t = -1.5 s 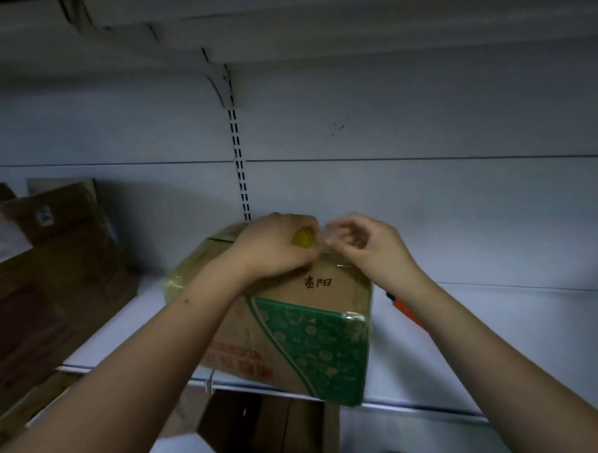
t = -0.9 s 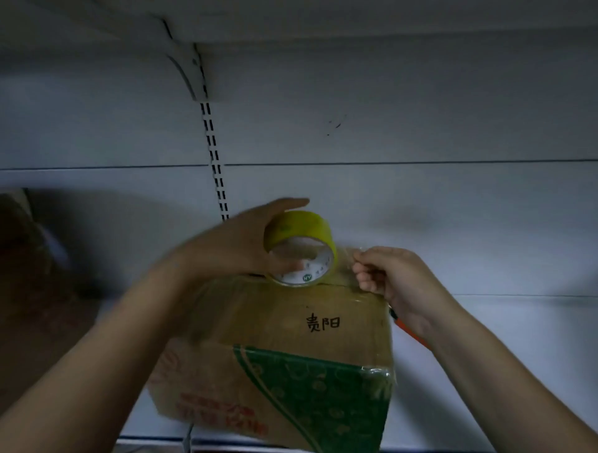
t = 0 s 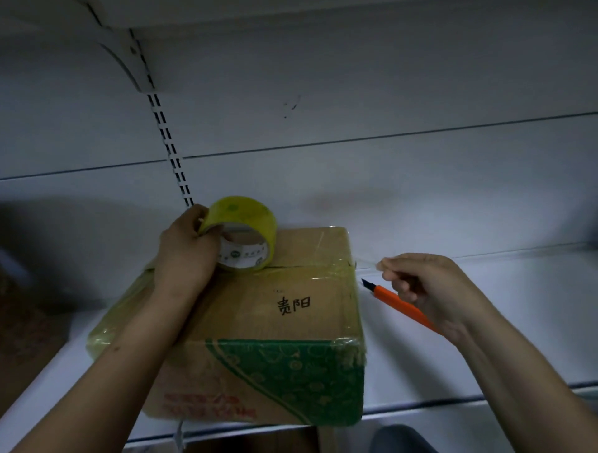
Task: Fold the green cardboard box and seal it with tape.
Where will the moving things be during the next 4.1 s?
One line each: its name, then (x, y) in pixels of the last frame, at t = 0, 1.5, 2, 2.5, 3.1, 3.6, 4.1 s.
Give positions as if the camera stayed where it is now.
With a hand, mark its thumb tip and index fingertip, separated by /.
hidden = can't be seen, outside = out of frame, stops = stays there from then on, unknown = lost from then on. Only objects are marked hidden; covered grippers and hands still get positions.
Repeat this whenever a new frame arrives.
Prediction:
green and brown cardboard box: (252, 332) (274, 333) (286, 338) (279, 343) (280, 344) (266, 350) (243, 345)
yellowish packing tape roll: (238, 234) (254, 235) (275, 241) (241, 249) (188, 257) (118, 332) (111, 365)
left hand: (215, 225)/(223, 229) (238, 245)/(222, 254) (249, 242)/(248, 236) (220, 247)/(229, 204) (175, 258)/(182, 244) (79, 328)/(121, 275) (77, 362)/(108, 310)
right hand: (381, 266)/(376, 271) (335, 241)/(341, 236) (304, 284)/(312, 241) (276, 298)/(276, 248) (217, 320)/(243, 258) (199, 321)/(210, 271) (127, 344)/(160, 281)

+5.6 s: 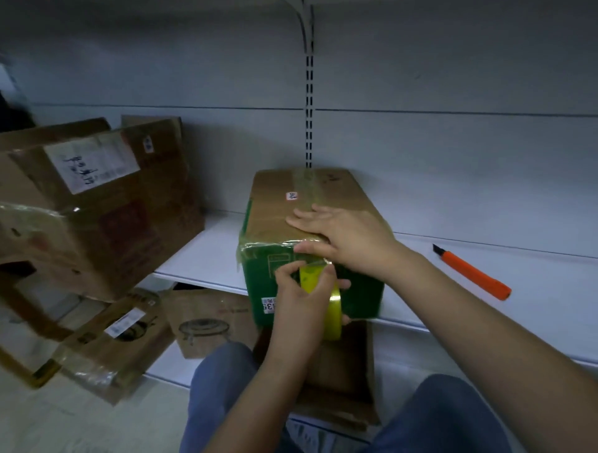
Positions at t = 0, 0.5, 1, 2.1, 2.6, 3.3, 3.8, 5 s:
green and brown cardboard box: (313, 243) (325, 248) stops
yellowish packing tape roll: (322, 301) (333, 316) (333, 319) (377, 356) (440, 374) (424, 365) (417, 357) (417, 357)
orange utility knife: (473, 273) (467, 267) (456, 245) (492, 288) (497, 309) stops
left hand: (331, 266)/(312, 264) (327, 272)/(320, 277) (326, 279)/(323, 280) (380, 317)/(380, 324) (450, 349)/(453, 343) (428, 333)/(426, 330) (371, 331)/(375, 324) (293, 250)/(280, 230)
right hand: (295, 244)/(286, 213) (449, 248)/(463, 241) (452, 248)/(452, 275) (503, 299)/(493, 271) (434, 337)/(431, 327) (417, 320)/(424, 300) (433, 268)/(431, 255) (446, 280)/(468, 262)

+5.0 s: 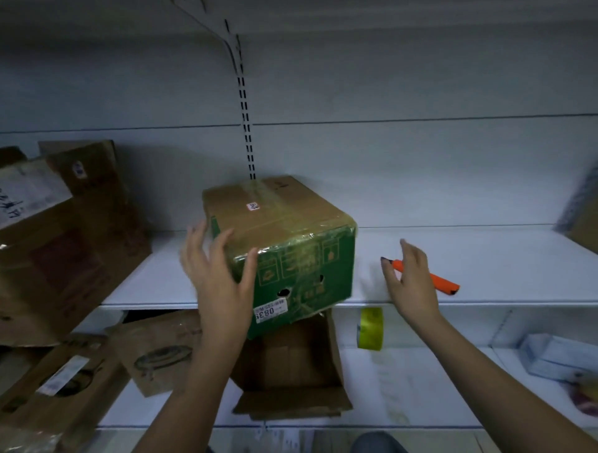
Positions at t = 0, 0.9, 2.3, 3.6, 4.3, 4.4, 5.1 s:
green and brown cardboard box: (280, 250) (280, 250) (280, 250) (296, 251) stops
yellowish packing tape roll: (370, 329) (372, 340) (211, 273) (238, 275) (246, 279) (242, 285) (256, 290)
left hand: (255, 252)/(240, 236) (371, 309)/(371, 314) (239, 263)/(238, 231) (261, 266)/(261, 238) (261, 260)/(263, 237) (253, 259)/(254, 224) (269, 271)/(255, 277)
right hand: (385, 259)/(400, 242) (391, 293)/(380, 281) (361, 219)/(361, 228) (366, 217)/(360, 210) (268, 247)/(260, 233) (273, 251)/(267, 236) (280, 252)/(278, 237)

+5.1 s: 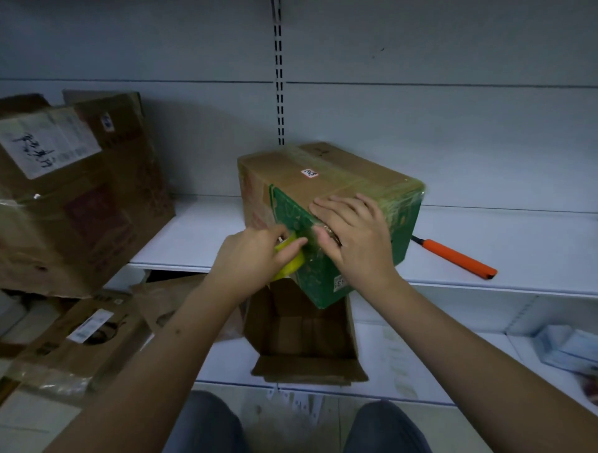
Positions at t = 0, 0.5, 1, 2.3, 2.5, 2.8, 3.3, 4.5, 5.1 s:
green and brown cardboard box: (327, 217) (350, 207) (350, 207) (350, 207) (360, 205) (359, 205) (338, 216) (333, 226) (333, 226)
yellowish packing tape roll: (288, 258) (370, 275) (410, 267) (355, 265) (332, 246) (226, 190) (250, 221) (313, 273) (198, 248)
orange utility knife: (455, 257) (455, 257) (529, 229) (458, 260) stops
left hand: (304, 239)/(286, 244) (398, 255)/(385, 242) (436, 248)/(423, 241) (377, 246)/(365, 241) (353, 224)/(344, 219) (232, 160)/(217, 158) (264, 202)/(249, 199) (353, 259)/(344, 245) (240, 242)/(236, 201)
right hand: (316, 219)/(314, 204) (454, 224)/(461, 207) (506, 249)/(506, 255) (477, 196)/(481, 173) (440, 198)/(435, 184) (434, 202)/(431, 182) (401, 190)/(410, 176) (340, 235)/(345, 236) (454, 195)/(455, 204)

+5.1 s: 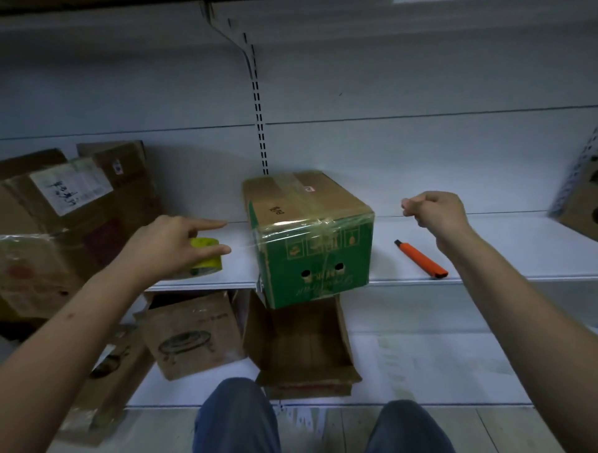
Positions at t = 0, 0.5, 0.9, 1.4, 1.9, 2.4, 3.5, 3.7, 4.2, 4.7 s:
green and brown cardboard box: (308, 238) (308, 238) (308, 238) (323, 230) (321, 229) (354, 223) stops
yellowish packing tape roll: (201, 257) (228, 244) (254, 248) (287, 256) (286, 270) (343, 270) (372, 285) (362, 288) (276, 289) (234, 298)
orange utility knife: (421, 260) (421, 260) (421, 260) (421, 260) (421, 260) (421, 255) (466, 271) (451, 290) (292, 269) (268, 261)
left hand: (234, 248)/(229, 220) (247, 244)/(247, 205) (271, 246)/(275, 208) (311, 245)/(309, 207) (303, 254)/(291, 237) (362, 255)/(357, 250) (382, 267)/(374, 268) (368, 273)/(363, 272) (280, 269)/(283, 272) (245, 280)/(248, 283)
right hand: (401, 202)/(402, 209) (379, 219)/(380, 225) (378, 213)/(390, 213) (346, 208)/(343, 193) (314, 233)/(307, 210) (428, 270)/(433, 257) (478, 291)/(473, 264) (458, 304)/(453, 277) (298, 275)/(294, 262) (241, 275)/(244, 274)

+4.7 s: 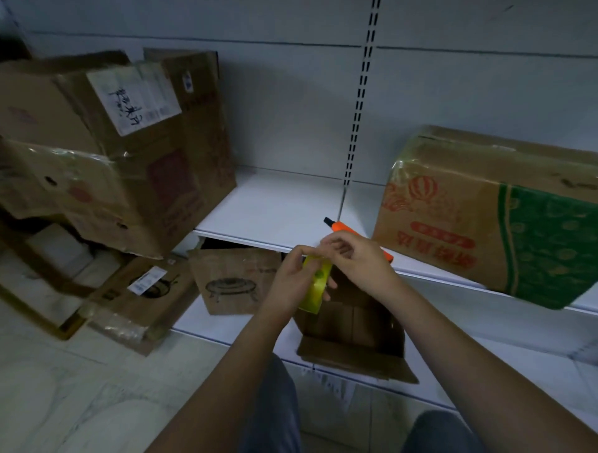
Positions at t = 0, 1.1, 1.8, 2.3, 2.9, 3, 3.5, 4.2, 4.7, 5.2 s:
green and brown cardboard box: (491, 217) (491, 217) (491, 217) (490, 211) (486, 206) (485, 207) (488, 209) (512, 209) (593, 226) (568, 227)
yellowish packing tape roll: (316, 284) (345, 297) (360, 295) (377, 293) stops
orange utility knife: (355, 238) (350, 229) (379, 242) stops
left hand: (321, 255)/(323, 258) (340, 258)/(341, 278) (378, 244)/(366, 248) (497, 200)/(497, 178) (493, 204)/(498, 174) (490, 200)/(491, 169) (438, 175)/(429, 150) (461, 211)/(429, 171) (510, 187)/(486, 148) (447, 140)/(461, 161)
right hand: (319, 248)/(321, 246) (352, 252)/(354, 251) (469, 228)/(463, 217) outside outside outside outside (595, 252)/outside outside outside

